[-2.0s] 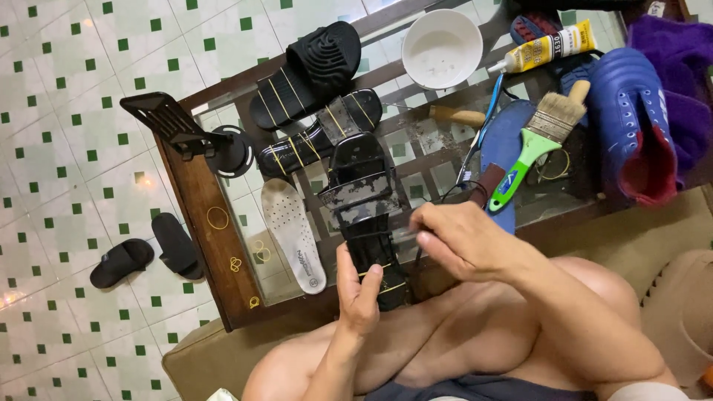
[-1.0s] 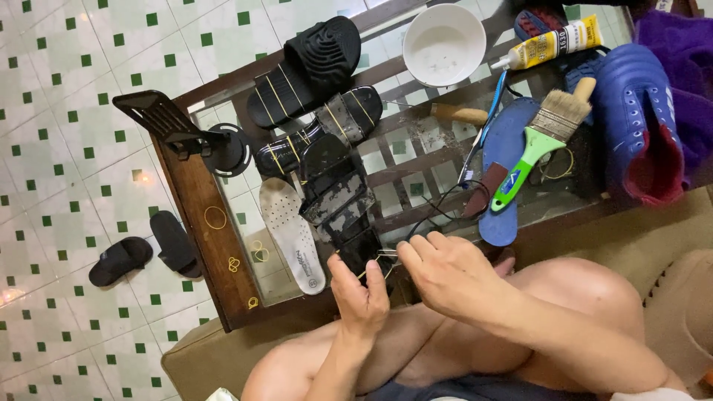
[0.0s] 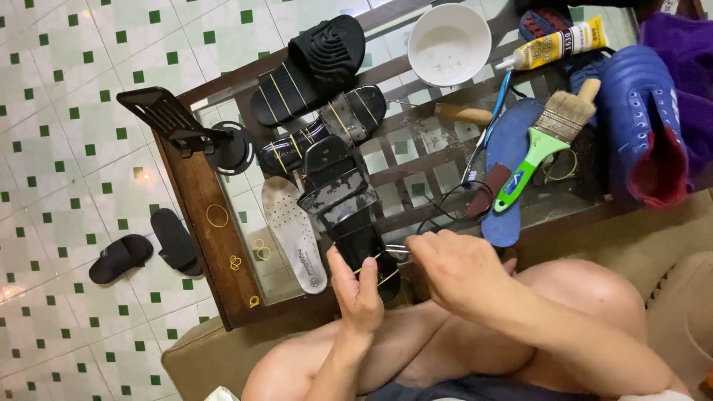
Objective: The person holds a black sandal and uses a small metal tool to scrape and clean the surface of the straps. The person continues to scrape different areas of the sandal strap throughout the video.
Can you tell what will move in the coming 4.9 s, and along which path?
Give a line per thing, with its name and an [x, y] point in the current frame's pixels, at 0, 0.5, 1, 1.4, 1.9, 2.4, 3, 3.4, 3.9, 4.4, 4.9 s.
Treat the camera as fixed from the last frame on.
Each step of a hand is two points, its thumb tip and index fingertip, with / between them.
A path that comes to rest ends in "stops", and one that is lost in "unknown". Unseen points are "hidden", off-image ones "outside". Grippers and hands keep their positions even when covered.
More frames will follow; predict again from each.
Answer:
black sandal with worn grey straps: [348, 215] [348, 214] [351, 215] [352, 216] [349, 215] [348, 215] [356, 217] [354, 217] [355, 217] [356, 217] [365, 218]
left hand: [368, 263]/[358, 241] [370, 263]/[354, 241] [371, 262]/[359, 240] [369, 261]/[359, 236] [372, 261]/[356, 241] [372, 260]/[358, 241] [371, 261]/[362, 235] [371, 262]/[358, 235] [373, 261]/[361, 238] [371, 263]/[360, 235] [378, 258]/[376, 236]
right hand: [429, 264]/[417, 247] [416, 261]/[407, 241] [413, 259]/[408, 252] [426, 253]/[416, 238] [415, 255]/[397, 229] [407, 249]/[397, 235] [421, 250]/[401, 225] [407, 256]/[388, 238] [407, 256]/[391, 239] [411, 252]/[395, 230] [400, 249]/[387, 233]

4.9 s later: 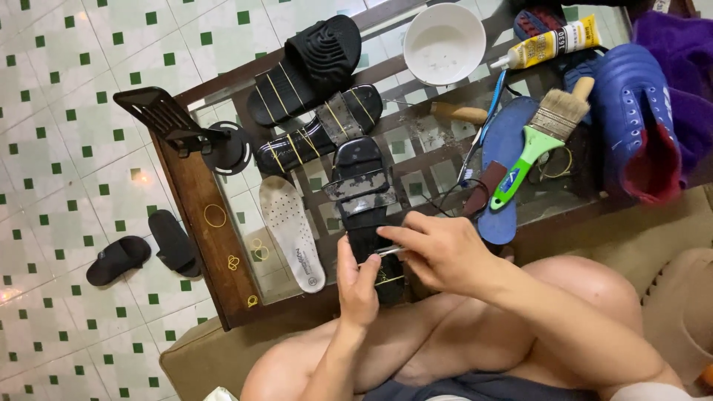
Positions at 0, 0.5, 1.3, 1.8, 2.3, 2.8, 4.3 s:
black sandal with worn grey straps: [365, 217] [376, 216] [385, 219] [398, 219] [393, 220] [389, 218] [408, 225]
small metal tweezers: [390, 252] [383, 248] [386, 252] [388, 235] [400, 262] [388, 254] [436, 205]
left hand: [379, 257]/[376, 235] [387, 257]/[383, 239] [402, 261]/[392, 244] [411, 260]/[400, 244] [412, 260]/[399, 243] [408, 258]/[394, 241] [419, 264]/[406, 248]
right hand: [400, 248]/[387, 232] [392, 241]/[393, 236] [403, 243]/[394, 246] [398, 228]/[399, 223] [412, 250]/[400, 255] [395, 234]/[395, 239] [455, 183]/[436, 197]

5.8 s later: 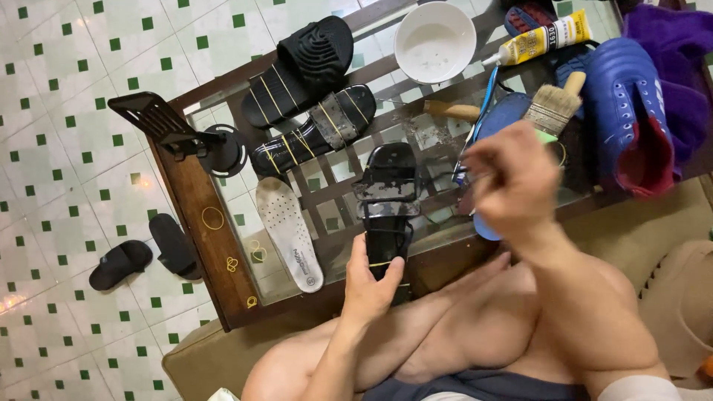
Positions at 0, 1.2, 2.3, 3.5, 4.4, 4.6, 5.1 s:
black sandal with worn grey straps: [389, 221] [356, 211] [326, 216] [339, 211] stops
small metal tweezers: [468, 178] [390, 275] [400, 257] [395, 232] [423, 178] [419, 180] [393, 220]
black cord: [463, 192] [472, 187] [494, 206] stops
left hand: [402, 261]/[388, 239] [379, 258]/[368, 242] [367, 259]/[343, 241] [376, 265]/[353, 242] [371, 261]/[350, 238] [370, 263]/[347, 239] [378, 264]/[339, 235]
right hand: [485, 156]/[463, 161] [387, 253]/[396, 259] [389, 259]/[384, 260] [384, 251]/[378, 230] [407, 172]/[403, 179] [399, 176]/[398, 184] [401, 219]/[395, 220]

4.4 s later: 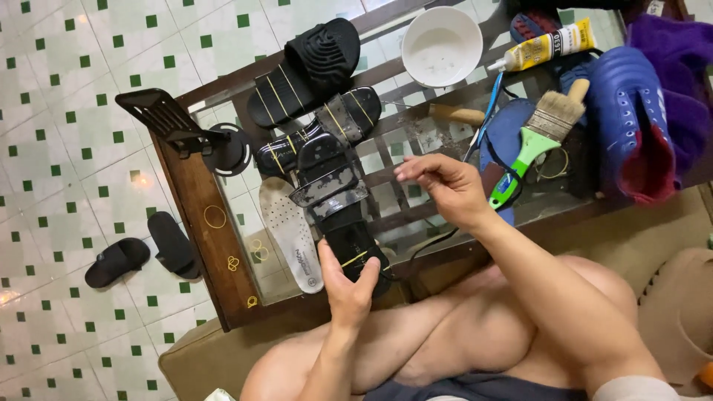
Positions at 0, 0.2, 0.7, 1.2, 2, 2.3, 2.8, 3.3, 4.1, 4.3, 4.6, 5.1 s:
black sandal with worn grey straps: [339, 212] [335, 212] [340, 211] [348, 210] [351, 208] [349, 208] [347, 208] [356, 212] [313, 214] [315, 214] [315, 214] [336, 208]
small metal tweezers: [429, 178] [423, 181] [399, 219] [385, 249] [381, 252] [381, 250] [383, 248] [394, 241] [389, 274] [383, 287] [383, 315] [377, 247]
left hand: [374, 260]/[354, 237] [374, 262]/[351, 237] [381, 263]/[342, 233] [383, 262]/[360, 238] [382, 264]/[359, 239] [382, 262]/[359, 238] [377, 256]/[359, 239] [381, 268]/[364, 242] [364, 258]/[332, 237] [358, 259]/[333, 233] [357, 257]/[333, 235] [370, 263]/[346, 242]
right hand: [413, 172]/[409, 179] [404, 177]/[403, 184] [407, 218]/[401, 220] [395, 249]/[405, 245] [401, 247]/[395, 241] [401, 245]/[396, 243] [410, 245]/[398, 245] [422, 238]/[414, 244] [403, 282]/[399, 275] [398, 293]/[398, 287] [400, 305]/[398, 300] [386, 248]/[394, 243]

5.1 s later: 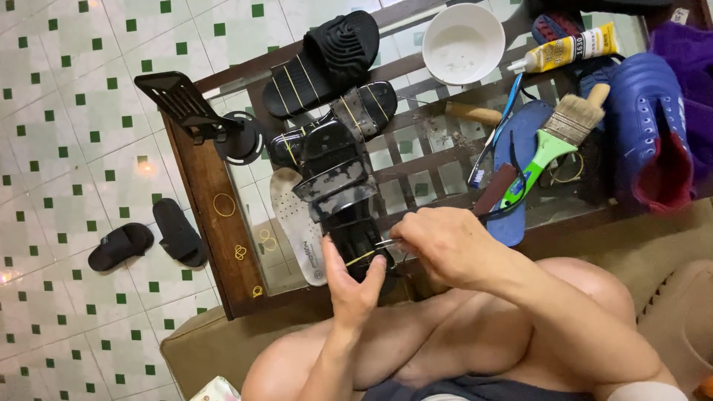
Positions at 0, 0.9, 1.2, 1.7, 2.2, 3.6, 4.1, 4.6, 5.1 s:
black sandal with worn grey straps: [344, 203] [357, 204] [353, 205] [359, 207] [353, 206] [379, 207] stops
small metal tweezers: [387, 243] [386, 253] [384, 251] [389, 247] [392, 267] [400, 269] [408, 273] [403, 273] [404, 280]
left hand: [378, 259]/[354, 237] [383, 264]/[360, 233] [382, 262]/[354, 230] [382, 257]/[360, 230] [384, 259]/[359, 233] [385, 259]/[378, 246] [388, 259]/[371, 239] [385, 265]/[358, 230] [390, 263]/[386, 257]
right hand: [395, 244]/[404, 239] [410, 256]/[408, 250] [399, 254]/[402, 252] [398, 242]/[403, 249] [383, 249]/[383, 251] [404, 262]/[409, 260] [407, 262]/[398, 251] [401, 255]/[401, 247] [395, 256]/[397, 244]

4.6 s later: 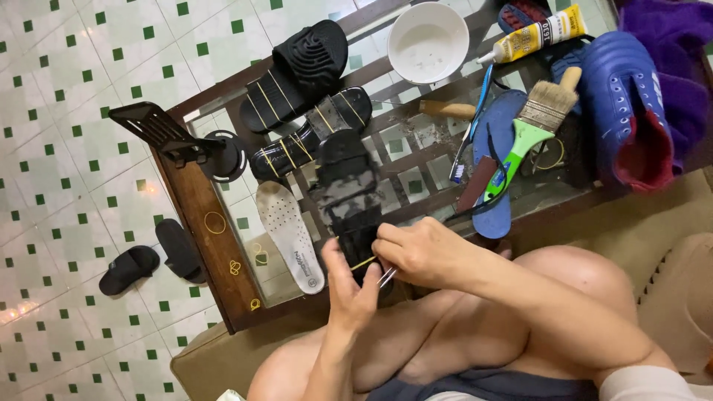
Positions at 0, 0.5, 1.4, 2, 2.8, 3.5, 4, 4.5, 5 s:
small metal tweezers: [387, 277] [387, 284] [396, 285] [393, 241] [390, 241] [380, 249] [384, 243] [380, 248] [388, 243]
left hand: [373, 269]/[344, 237] [374, 268]/[370, 262] [370, 266]/[362, 271] [366, 272]/[358, 270] [366, 260]/[354, 256] [370, 260]/[358, 259] [373, 260]/[359, 252] [387, 253]/[361, 258] [385, 255]/[361, 255]
right hand: [385, 259]/[383, 251] [377, 261]/[377, 249] [386, 263]/[386, 259] [411, 247]/[400, 236] [404, 244]/[412, 241] [393, 248]/[400, 249] [398, 238]/[407, 244] [399, 243]/[402, 248] [408, 240]/[411, 242]

